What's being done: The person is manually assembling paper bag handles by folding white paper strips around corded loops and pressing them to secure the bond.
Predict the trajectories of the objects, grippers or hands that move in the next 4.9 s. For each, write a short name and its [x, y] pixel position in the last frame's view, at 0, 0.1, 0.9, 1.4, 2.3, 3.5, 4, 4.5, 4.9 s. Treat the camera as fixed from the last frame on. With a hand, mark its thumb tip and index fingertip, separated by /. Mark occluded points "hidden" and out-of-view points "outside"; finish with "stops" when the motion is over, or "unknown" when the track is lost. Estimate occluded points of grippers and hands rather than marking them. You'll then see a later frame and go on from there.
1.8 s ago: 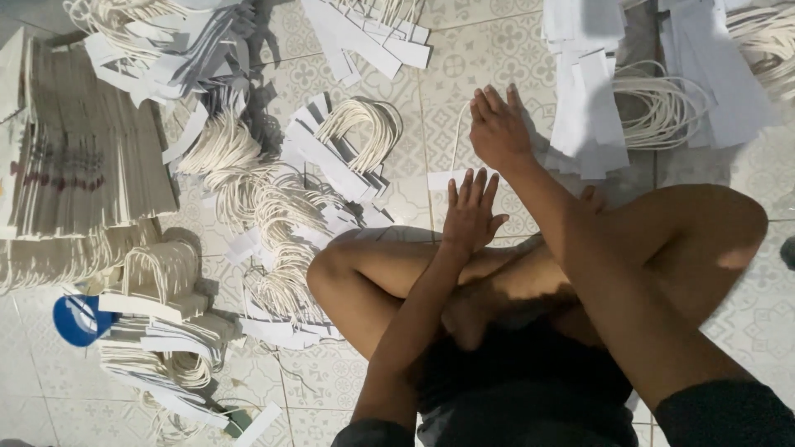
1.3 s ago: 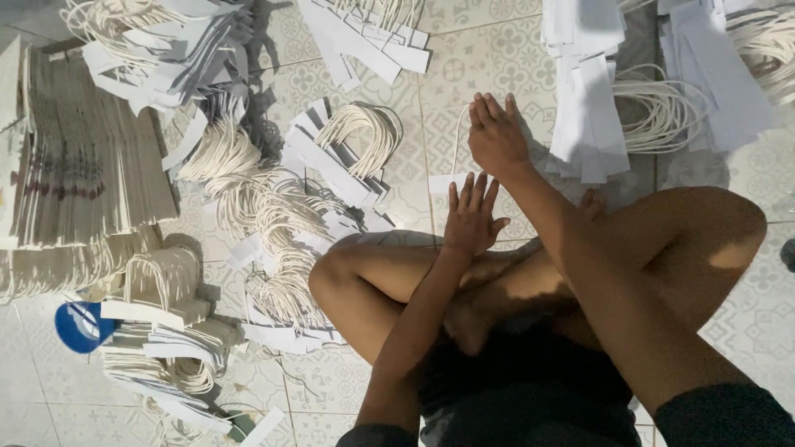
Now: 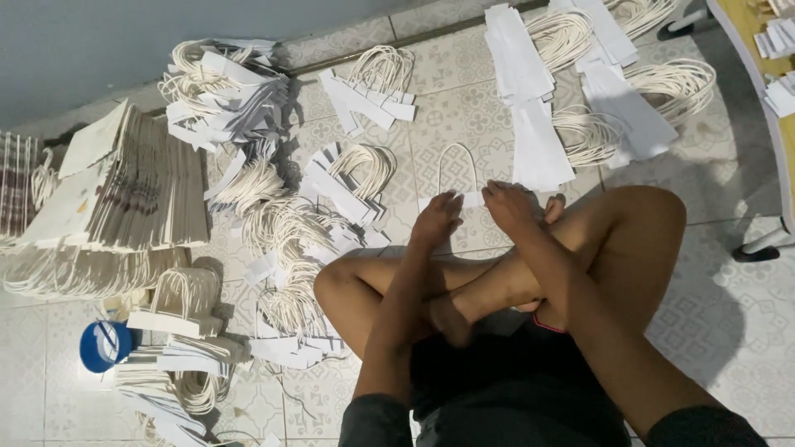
cord bag handle with white paper strip: [458, 184] [460, 184] [458, 185] [477, 166] [566, 123] hidden hidden hidden hidden
cord bag handle with white paper strip: [368, 97] [368, 97] [368, 97] [368, 97] [368, 97] [386, 81] [409, 83] [405, 86] [425, 170]
left hand: [459, 224]/[460, 197] [444, 215]/[447, 192] [433, 215]/[426, 200] [441, 198]/[441, 180] [536, 95]/[547, 97] [367, 55]/[363, 54] unknown
right hand: [487, 200]/[488, 190] [487, 200]/[488, 189] [487, 194]/[488, 190] [515, 172]/[509, 169] [562, 155]/[563, 145] [424, 122]/[423, 100] [393, 90]/[393, 67] [407, 99]/[404, 81] [439, 178]/[433, 168]

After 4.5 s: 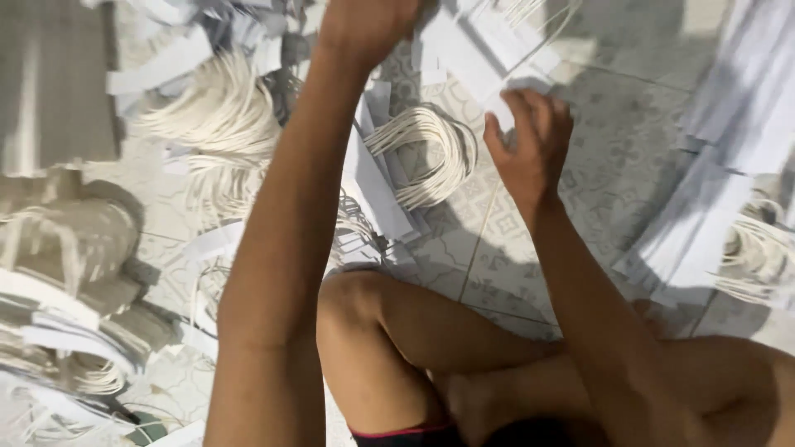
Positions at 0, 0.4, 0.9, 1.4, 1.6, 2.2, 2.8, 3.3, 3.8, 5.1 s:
cord bag handle with white paper strip: [487, 56] [467, 199] [472, 254] [474, 248] [474, 243] [474, 241] [475, 233] [489, 222] [488, 214] [484, 201]
right hand: [492, 116]/[502, 95] [499, 270]/[497, 261] [503, 320]/[499, 314] [510, 295]/[505, 287] [508, 291]/[504, 275] [502, 305]/[501, 278] [492, 311]/[496, 275] [439, 281]/[437, 245] [440, 271]/[442, 230] [513, 252]/[521, 226]

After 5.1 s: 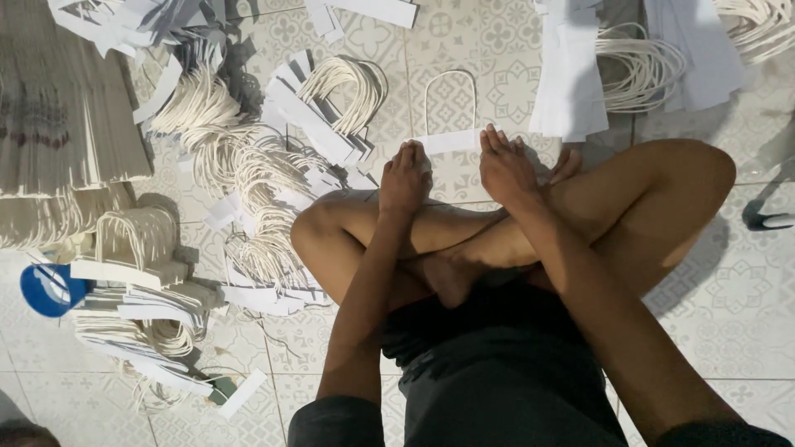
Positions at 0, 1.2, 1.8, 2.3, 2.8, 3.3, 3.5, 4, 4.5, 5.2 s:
left hand: [429, 174]/[418, 143] [436, 180]/[422, 147] [445, 174]/[433, 140] [438, 171]/[430, 139] stops
right hand: [484, 157]/[485, 133] [477, 158]/[483, 133] [435, 164]/[425, 143] [429, 161]/[420, 138] [444, 148]/[444, 132] [485, 135]/[490, 124] [485, 134]/[490, 124] [487, 135]/[493, 125] [485, 140]/[491, 129] [441, 149]/[439, 130]

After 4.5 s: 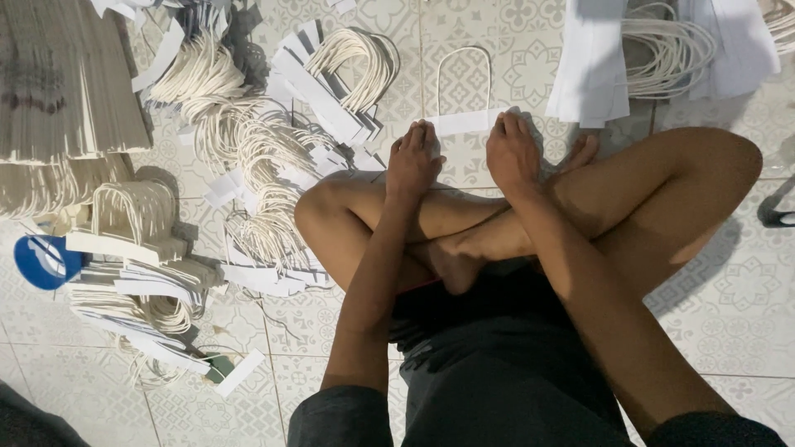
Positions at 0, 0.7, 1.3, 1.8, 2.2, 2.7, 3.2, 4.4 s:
left hand: [443, 159]/[430, 125] [441, 158]/[427, 122] [433, 156]/[432, 120] [437, 157]/[427, 122] [438, 163]/[425, 125] [442, 171]/[428, 133] [442, 173]/[429, 137] [422, 151]/[418, 123]
right hand: [494, 128]/[501, 116] [447, 136]/[446, 116] [429, 140]/[425, 117] [431, 143]/[428, 119] [463, 145]/[464, 124] [496, 148]/[500, 129] [492, 151]/[499, 132] [487, 136]/[488, 112]

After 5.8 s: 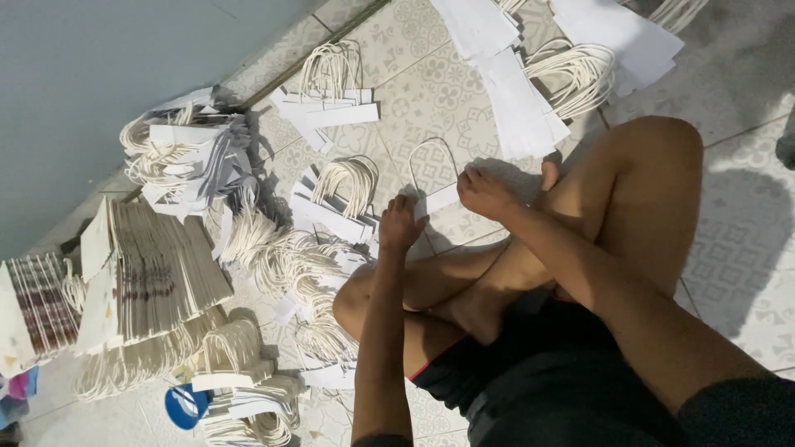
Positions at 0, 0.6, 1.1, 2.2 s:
cord bag handle with white paper strip: [436, 186] [450, 163] [534, 111] [513, 84]
left hand: [428, 219]/[414, 202] [416, 190]/[414, 167] [492, 88]/[506, 79] [439, 86]/[451, 59]
right hand: [469, 179]/[470, 182] [476, 174]/[475, 170] [530, 139]/[527, 116] [491, 136]/[503, 106]

